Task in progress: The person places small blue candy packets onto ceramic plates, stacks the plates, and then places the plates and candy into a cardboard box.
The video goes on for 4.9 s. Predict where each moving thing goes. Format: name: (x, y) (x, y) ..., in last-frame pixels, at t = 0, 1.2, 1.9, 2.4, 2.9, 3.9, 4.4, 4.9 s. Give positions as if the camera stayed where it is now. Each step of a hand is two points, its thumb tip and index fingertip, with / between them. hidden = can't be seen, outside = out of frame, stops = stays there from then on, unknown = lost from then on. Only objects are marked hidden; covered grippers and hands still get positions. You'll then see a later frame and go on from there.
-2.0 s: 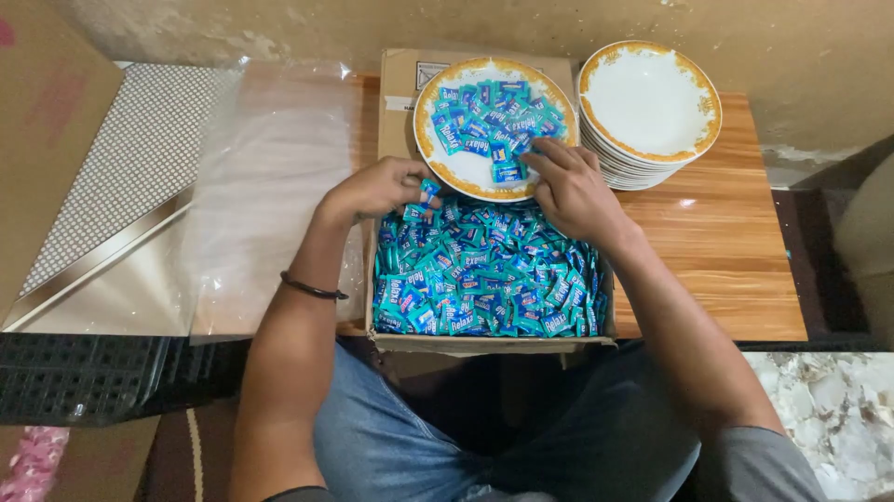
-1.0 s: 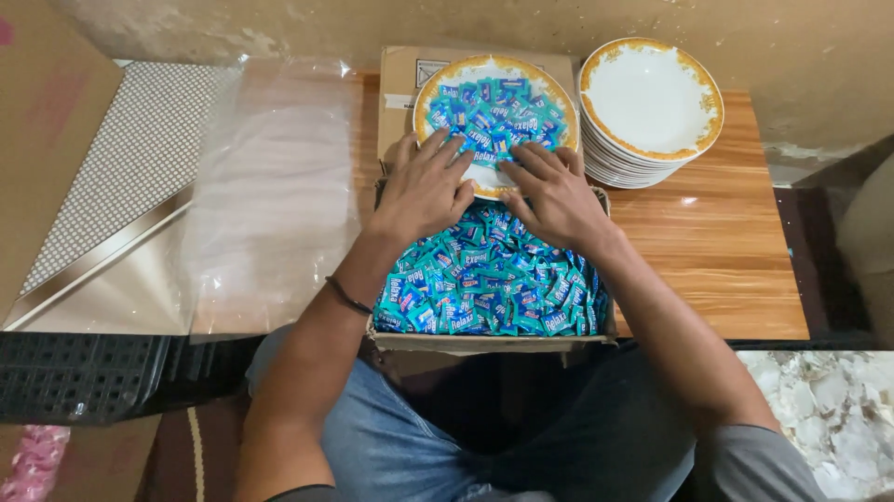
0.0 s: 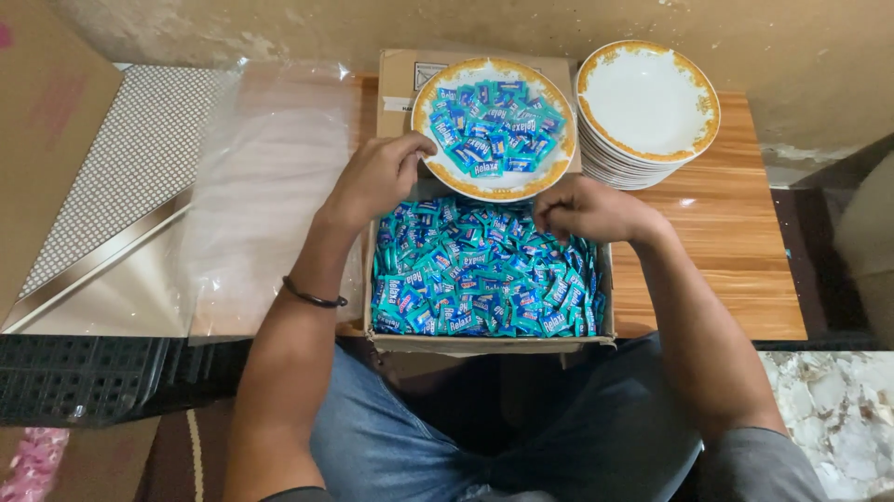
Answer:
left hand: (412, 153)/(436, 153) (426, 219)/(431, 214) (434, 214)/(431, 213) (445, 216)/(450, 217) (416, 206)/(420, 212) (416, 206)/(427, 203) stops
right hand: (554, 224)/(544, 236) (502, 243)/(501, 230) (501, 243)/(499, 228) (512, 232)/(511, 226) (527, 231)/(541, 227) (519, 219)/(525, 217) (517, 240)/(524, 246) (562, 160)/(546, 145)

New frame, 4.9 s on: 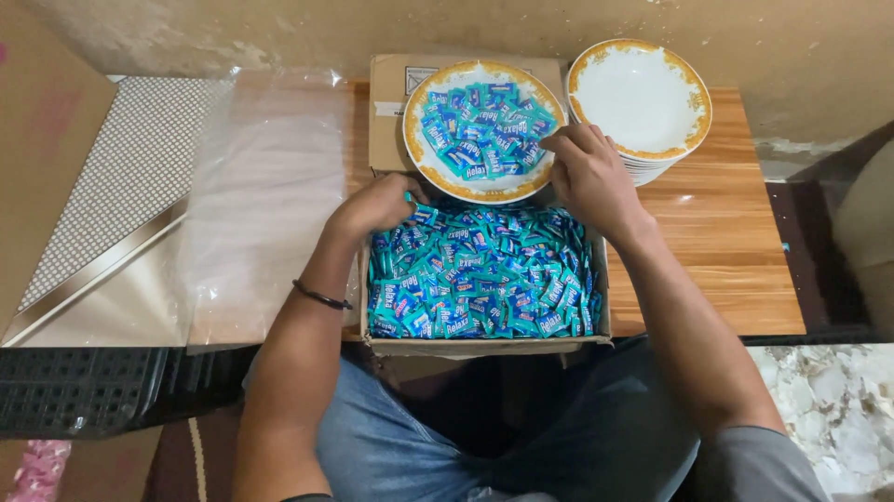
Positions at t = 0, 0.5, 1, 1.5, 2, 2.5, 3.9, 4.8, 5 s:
blue candy packet: (422, 213) (433, 228) (469, 154) hidden hidden hidden hidden hidden hidden
left hand: (410, 207)/(420, 205) (428, 222)/(440, 214) (456, 160)/(478, 136) (446, 143)/(452, 138) (464, 167)/(450, 149) (406, 154)/(421, 146) (408, 203)/(409, 201) (432, 221)/(437, 219) (432, 223)/(441, 221)
right hand: (556, 158)/(541, 144) (528, 188)/(511, 151) (529, 190)/(513, 154) (528, 189)/(515, 155) (529, 184)/(517, 154) (567, 217)/(581, 227) (519, 222)/(539, 223) (498, 240)/(517, 234) (498, 240)/(501, 232)

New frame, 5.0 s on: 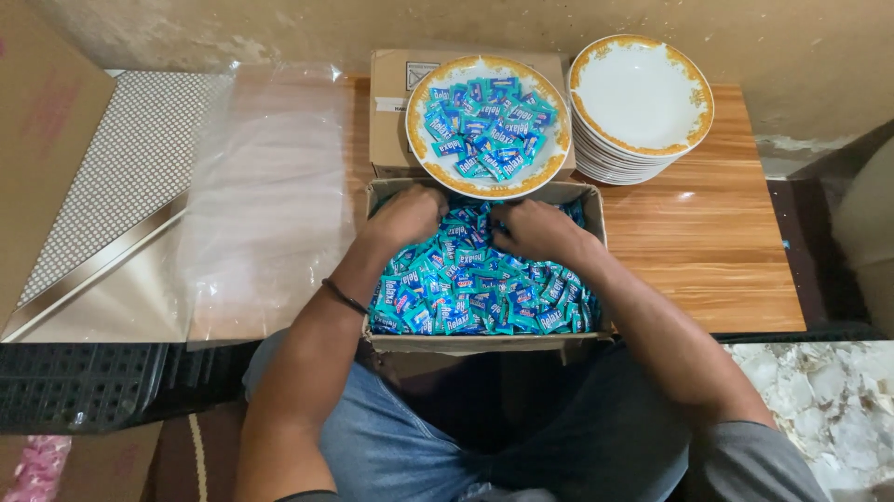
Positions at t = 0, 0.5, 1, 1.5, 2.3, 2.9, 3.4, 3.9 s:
blue candy packet: hidden hidden hidden hidden (483, 227) (468, 213) (513, 164) hidden
blue candy packet: hidden hidden hidden hidden (455, 225) (430, 200) (423, 201) (423, 209)
left hand: (431, 218)/(440, 217) (432, 217)/(438, 213) (433, 212)/(436, 214) (432, 218)/(437, 213) (456, 238)/(455, 218) (431, 209)/(424, 197) (426, 211)/(422, 198) (427, 220)/(427, 205)
right hand: (498, 235)/(501, 227) (482, 236)/(486, 223) (494, 233)/(487, 220) (485, 240)/(470, 229) (491, 239)/(482, 234) (475, 222)/(468, 203) (561, 159)/(536, 121) (531, 178)/(517, 154)

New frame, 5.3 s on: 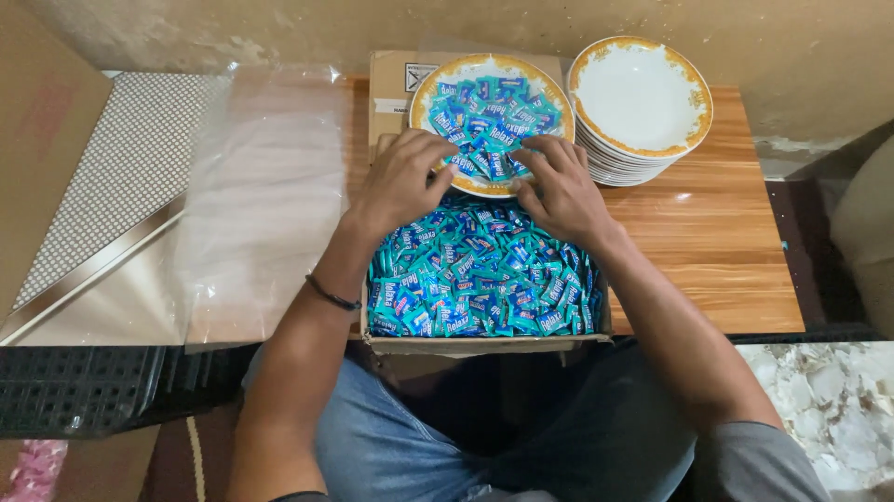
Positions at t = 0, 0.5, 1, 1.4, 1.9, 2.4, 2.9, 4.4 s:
left hand: (450, 165)/(460, 154) (468, 178)/(450, 134) (449, 168)/(446, 140) (423, 223)/(432, 222) (414, 238)/(413, 237) (423, 240)/(418, 239) (431, 232)/(419, 226) (433, 200)/(433, 197)
right hand: (516, 182)/(513, 153) (497, 196)/(504, 159) (531, 176)/(535, 171) (510, 248)/(510, 247) (456, 269)/(446, 253) (469, 266)/(460, 248) (472, 254)/(480, 247) (501, 179)/(513, 149)

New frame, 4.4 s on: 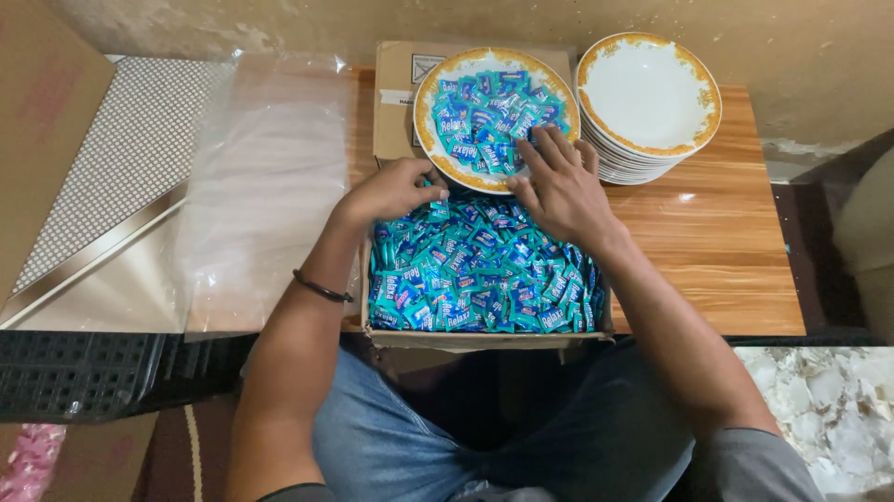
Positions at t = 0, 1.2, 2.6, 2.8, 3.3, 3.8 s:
blue candy packet: (437, 206) (471, 158) hidden hidden hidden hidden
left hand: (439, 196)/(439, 193) (461, 181)/(469, 149) (456, 184)/(455, 142) (440, 164)/(441, 162) (406, 187)/(417, 189) (450, 245)/(454, 232)
right hand: (509, 175)/(521, 146) (501, 194)/(505, 156) (580, 167)/(574, 151) (568, 205)/(571, 213) (498, 240)/(495, 218) (509, 222)/(501, 209)

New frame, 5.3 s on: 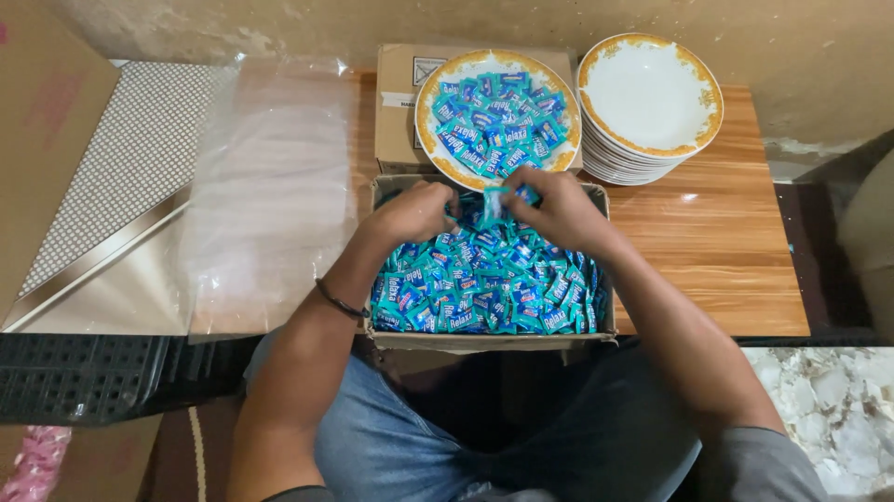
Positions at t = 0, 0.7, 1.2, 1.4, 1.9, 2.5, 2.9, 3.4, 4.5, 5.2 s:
blue candy packet: (494, 205) (529, 156) hidden hidden hidden hidden hidden hidden hidden hidden
blue candy packet: hidden hidden hidden hidden (477, 224) (481, 165) (483, 168) (483, 168) hidden hidden
left hand: (450, 229)/(453, 223) (451, 235)/(455, 215) (450, 223)/(452, 210) (450, 220)/(452, 208) (484, 212)/(489, 198) (465, 155)/(461, 136) (484, 187)/(473, 153) (484, 184)/(459, 132) (487, 189)/(478, 153) (465, 235)/(459, 253)
right hand: (509, 205)/(505, 197) (552, 155)/(535, 137) (510, 182)/(502, 155) (510, 173)/(515, 143) (521, 168)/(530, 125) (522, 171)/(526, 132) (506, 187)/(504, 154) (522, 171)/(528, 135) (519, 182)/(517, 149) (538, 229)/(530, 242)

